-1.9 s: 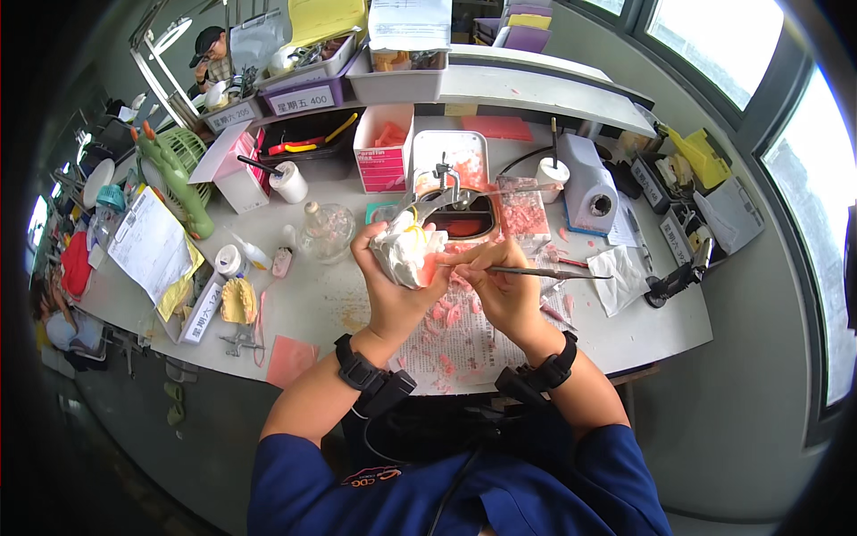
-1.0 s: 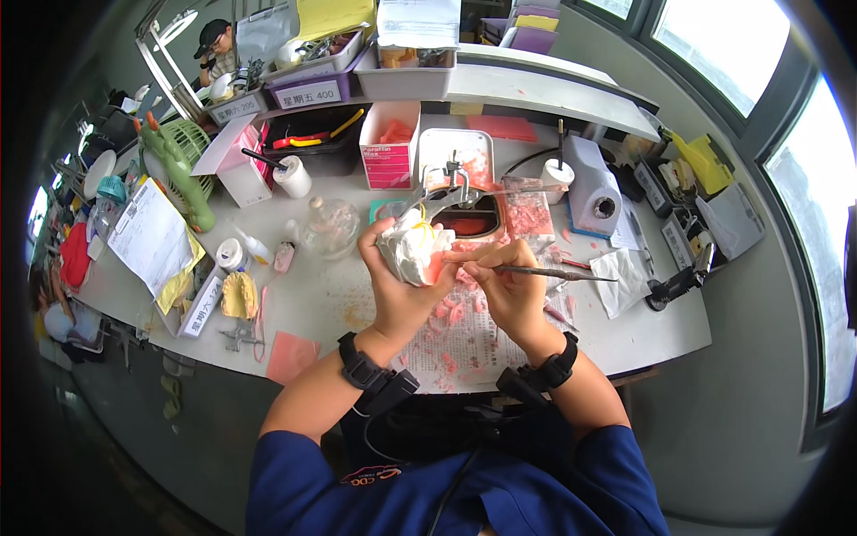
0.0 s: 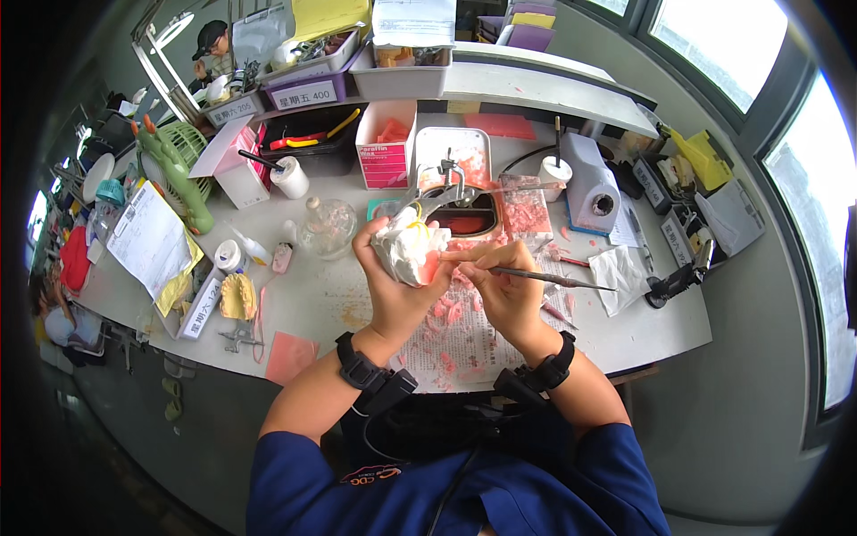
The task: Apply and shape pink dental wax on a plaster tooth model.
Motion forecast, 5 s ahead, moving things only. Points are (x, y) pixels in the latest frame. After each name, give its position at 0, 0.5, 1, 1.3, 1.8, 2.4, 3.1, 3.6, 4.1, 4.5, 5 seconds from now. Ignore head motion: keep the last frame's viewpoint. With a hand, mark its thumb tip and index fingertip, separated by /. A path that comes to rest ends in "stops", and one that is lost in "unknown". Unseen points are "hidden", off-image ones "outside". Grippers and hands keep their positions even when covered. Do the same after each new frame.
white plaster tooth model with pink wax: (410, 249) (413, 248) (412, 237) (405, 234) (394, 226) (400, 247) (398, 248) (427, 250) (428, 251) (432, 257) (440, 262)
slim metal wax carver: (530, 275) (543, 250) (568, 226) (588, 225) (570, 213) (570, 220) (526, 215) (564, 296) (567, 289) (571, 281) (571, 281)
wax-coated knife with leaf blade and spoon end: hidden hidden (500, 286) (500, 286) (500, 286) (500, 286) (500, 286) (500, 286) (501, 273) (619, 210) (641, 202)
left hand: (450, 266)/(389, 220) (459, 274)/(391, 217) (445, 262)/(399, 223) (437, 253)/(391, 223) (433, 244)/(387, 224) (435, 269)/(378, 223) (434, 273)/(368, 221) (449, 285)/(395, 212) (444, 282)/(395, 202) (444, 288)/(401, 209) (457, 291)/(409, 215)
right hand: (463, 269)/(481, 264) (488, 252)/(501, 244) (532, 224)/(533, 225) (555, 221)/(544, 226) (540, 215)/(533, 217) (540, 220)/(531, 220) (547, 265)/(541, 232) (596, 304)/(590, 288) (520, 280)/(494, 266) (599, 208)/(584, 209) (631, 186)/(619, 202)

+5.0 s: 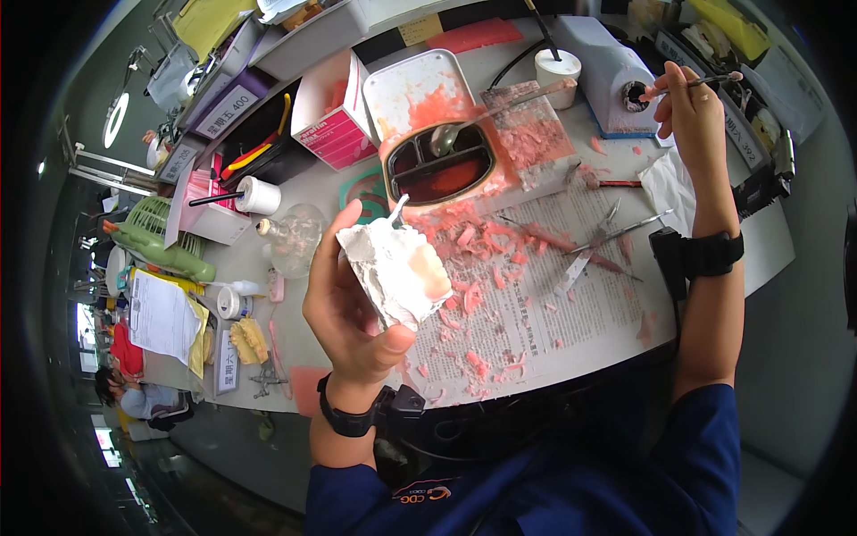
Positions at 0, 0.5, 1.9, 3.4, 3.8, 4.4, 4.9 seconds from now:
white plaster tooth model with pink wax: (396, 272) (418, 274) (422, 264) stops
wax-coated knife with leaf blade and spoon end: (687, 84) (579, 129) (484, 239) (436, 254) (406, 286) (361, 355) (453, 217)
left hand: (404, 339)/(356, 206) (399, 310)/(401, 223) (404, 289)/(405, 225) (401, 281)/(407, 219) (401, 280)/(408, 222) (400, 282)/(412, 224) (406, 287)/(407, 223)
right hand: (665, 63)/(656, 89) (556, 116)/(538, 142) (629, 205)/(593, 232) (625, 221)/(599, 211) (611, 219)/(590, 212) (616, 222)/(595, 218) (536, 214)/(515, 201)

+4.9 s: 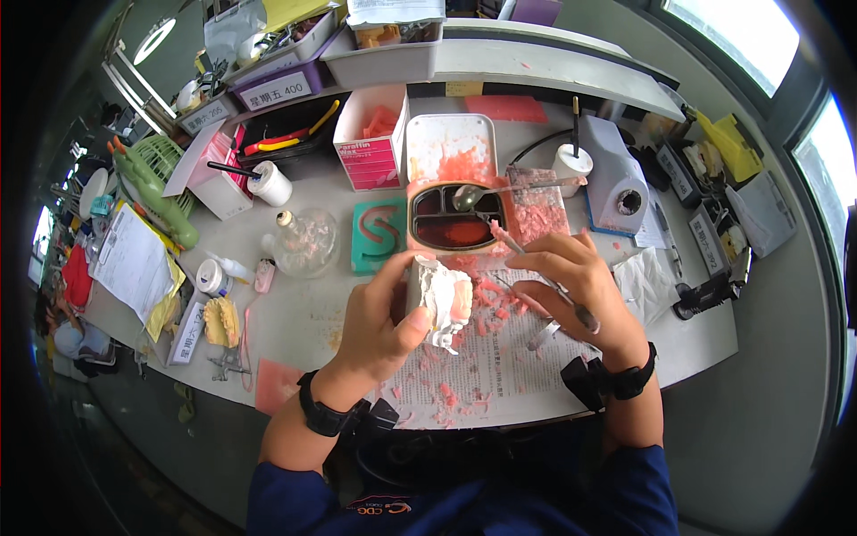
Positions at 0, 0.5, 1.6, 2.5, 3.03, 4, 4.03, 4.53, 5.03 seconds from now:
white plaster tooth model with pink wax: (441, 300) (444, 300) (434, 304) (426, 316) (426, 321) stops
slim metal wax carver: hidden hidden (614, 266) (591, 368) (564, 390) (559, 397) (559, 397) (549, 393) (566, 377)
wax-coated knife with leaf blade and spoon end: (538, 272) (509, 271) (520, 294) stops
left hand: (431, 312)/(427, 259) (437, 319)/(430, 259) (429, 307)/(426, 248) (474, 367)/(419, 275) (473, 336)/(422, 292) (462, 335)/(417, 301) stops
right hand: (536, 280)/(524, 266) (532, 301)/(502, 283) (632, 283)/(634, 271) (492, 361)/(522, 358) (481, 358)/(504, 367) (471, 359)/(490, 366) (471, 359)/(489, 366) (476, 354)/(497, 362) (476, 354)/(489, 358)

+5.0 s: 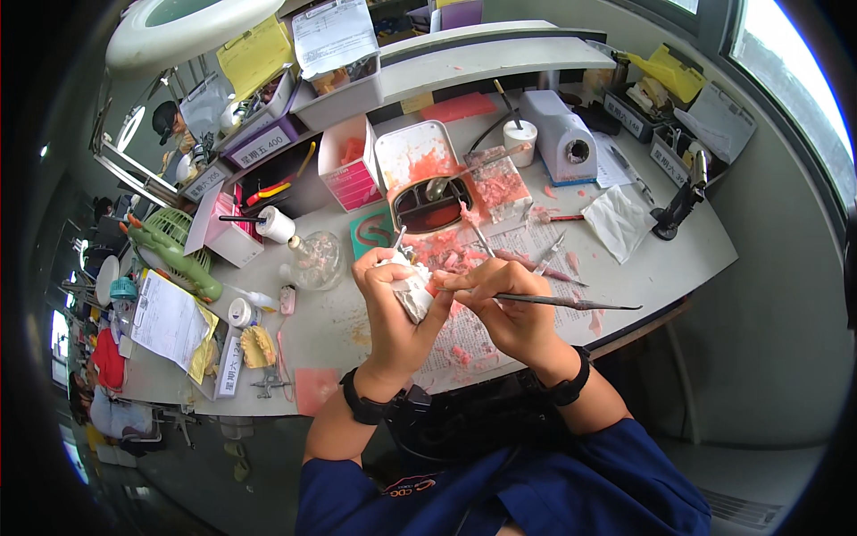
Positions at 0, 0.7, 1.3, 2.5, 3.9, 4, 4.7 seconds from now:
slim metal wax carver: (541, 299) (540, 291) (529, 323) (547, 273) (539, 262) (539, 262) (560, 297)
left hand: (449, 292)/(406, 271) (448, 290)/(406, 272) (452, 291)/(410, 272) (461, 309)/(419, 279) (467, 310)/(427, 278) (467, 308)/(426, 278) (473, 316)/(425, 277)
right hand: (460, 297)/(470, 298) (463, 293)/(482, 294) (457, 288)/(471, 292) (470, 300)/(478, 294) (461, 297)/(477, 288) (461, 298)/(477, 289) (473, 323)/(491, 313)

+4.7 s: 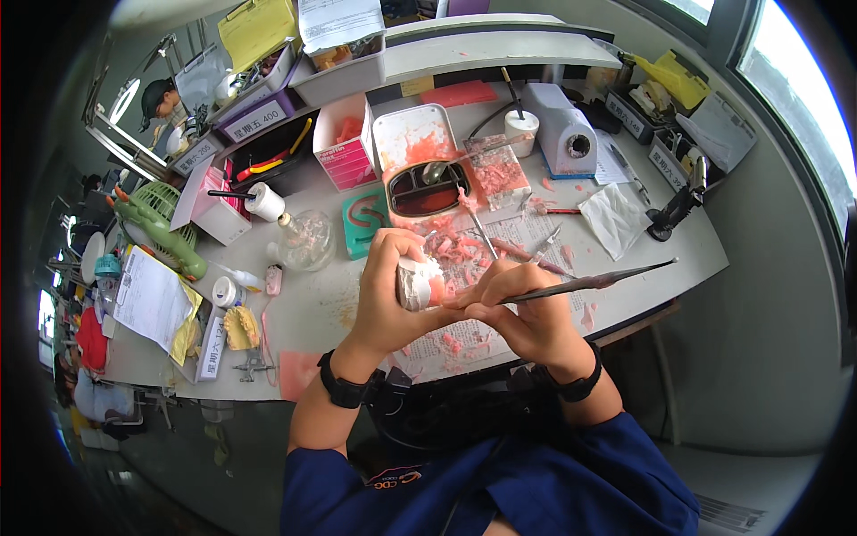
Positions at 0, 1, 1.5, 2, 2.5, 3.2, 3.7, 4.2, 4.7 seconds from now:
slim metal wax carver: (560, 288) (544, 324) (545, 306) (547, 316) (544, 321) (549, 306) (544, 316) (550, 294) (535, 330)
left hand: (468, 304)/(420, 261) (457, 290)/(418, 261) (460, 294)/(409, 254) (457, 290)/(410, 252) stops
right hand: (469, 310)/(489, 301) (458, 295)/(479, 303) (467, 293)/(487, 297) (463, 293)/(483, 300) (457, 295)/(478, 301) (468, 293)/(488, 298) (462, 295)/(479, 298) (475, 287)/(498, 287) (465, 279)/(478, 286)

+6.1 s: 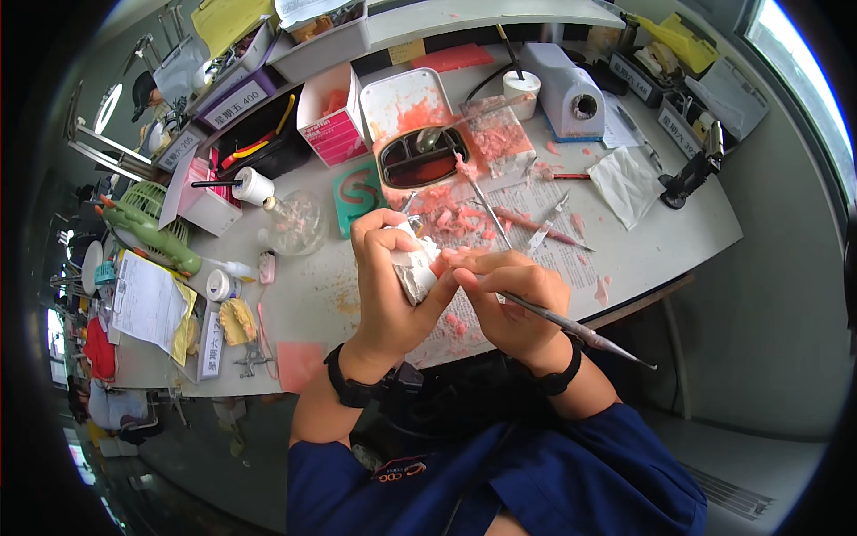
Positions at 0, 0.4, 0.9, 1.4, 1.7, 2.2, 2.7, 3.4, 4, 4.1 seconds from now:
slim metal wax carver: (550, 316) (562, 275) (557, 301) (560, 269) (563, 261) (574, 267) (557, 258) (562, 271) (560, 287) (558, 296)
left hand: (461, 272)/(408, 241) (464, 275)/(403, 234) (460, 268)/(407, 234) (464, 277)/(411, 237) (462, 277)/(412, 237) (468, 287)/(409, 235) (461, 274)/(407, 236) (472, 287)/(412, 235) (467, 276)/(414, 234) (465, 275)/(413, 234)
right hand: (458, 272)/(483, 280) (481, 271)/(503, 265) (460, 271)/(482, 275) (474, 274)/(493, 272) (471, 274)/(489, 273) (477, 283)/(496, 279) (467, 267)/(486, 268) (476, 279)/(509, 266) (461, 276)/(492, 276) (460, 275)/(490, 278)

